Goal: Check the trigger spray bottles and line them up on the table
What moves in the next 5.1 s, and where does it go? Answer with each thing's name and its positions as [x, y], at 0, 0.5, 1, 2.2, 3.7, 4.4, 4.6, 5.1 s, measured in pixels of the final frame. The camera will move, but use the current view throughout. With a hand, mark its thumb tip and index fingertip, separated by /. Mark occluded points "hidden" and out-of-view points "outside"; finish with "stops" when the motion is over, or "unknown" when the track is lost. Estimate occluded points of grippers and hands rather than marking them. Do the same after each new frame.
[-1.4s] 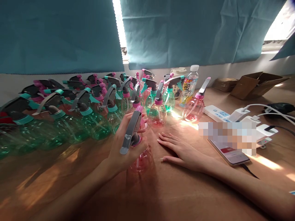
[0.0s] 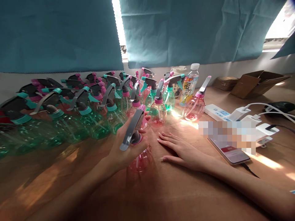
pale pink spray bottle with grey trigger: [138, 144] [136, 147] hidden [137, 145] [181, 107] [178, 103] stops
left hand: [146, 137]/[153, 115] [144, 140]/[149, 128] unknown
right hand: [163, 161]/[157, 140] [163, 162]/[157, 140] [163, 162]/[156, 141] [163, 162]/[157, 140] [178, 116]/[179, 105] [182, 110]/[183, 99] [200, 104]/[199, 104] [190, 102]/[192, 97]

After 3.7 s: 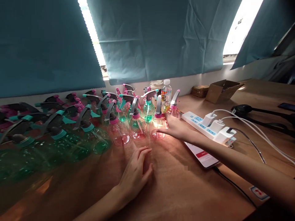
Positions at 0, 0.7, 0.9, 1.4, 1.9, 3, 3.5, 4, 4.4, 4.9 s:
deep pink spray bottle with grey trigger: [174, 108] [174, 108] [174, 108] [173, 112] hidden [106, 180] [103, 178] [101, 178] [101, 177] [103, 176]
left hand: [150, 164]/[152, 152] [151, 164]/[155, 154] [155, 162]/[158, 152] [167, 157]/[171, 149] [163, 156]/[165, 149] [113, 161]/[117, 150] [109, 159]/[114, 153] [110, 158]/[113, 156] [112, 158]/[116, 152] [112, 157]/[117, 150]
right hand: [157, 129]/[158, 118] [159, 124]/[160, 112] [174, 116]/[175, 116] [169, 114]/[170, 109] unknown

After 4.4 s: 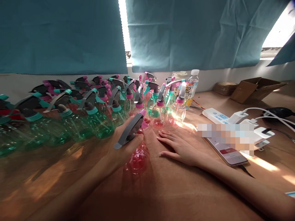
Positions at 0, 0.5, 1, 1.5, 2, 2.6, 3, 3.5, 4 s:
left hand: [142, 134]/[145, 129] [141, 134]/[146, 128] [141, 135]/[144, 134] [147, 138]/[150, 121] [148, 145]/[151, 117] [146, 142]/[148, 136] [148, 141]/[151, 130] [147, 141]/[148, 131] [148, 142]/[150, 123]

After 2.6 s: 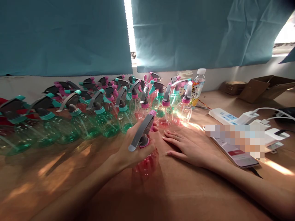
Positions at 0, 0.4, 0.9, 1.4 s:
left hand: [153, 141]/[155, 135] [154, 140]/[157, 129] [154, 140]/[155, 130] [155, 141]/[156, 122]

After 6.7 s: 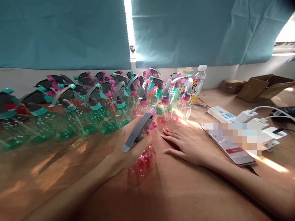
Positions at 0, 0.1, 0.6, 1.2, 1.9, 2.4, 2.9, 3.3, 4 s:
left hand: [149, 137]/[148, 135] [149, 137]/[149, 135] [150, 138]/[150, 136] [151, 137]/[150, 134] [149, 134]/[146, 134] [152, 141]/[151, 133] [150, 140]/[151, 135] [150, 141]/[151, 137] [153, 140]/[154, 137]

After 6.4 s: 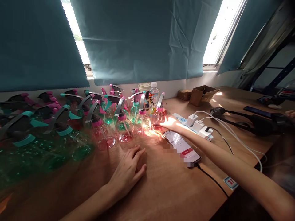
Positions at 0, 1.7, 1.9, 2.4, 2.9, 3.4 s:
green spray bottle with grey trigger: hidden outside hidden outside [79, 205] [88, 194]
left hand: [143, 164]/[146, 151] outside unknown

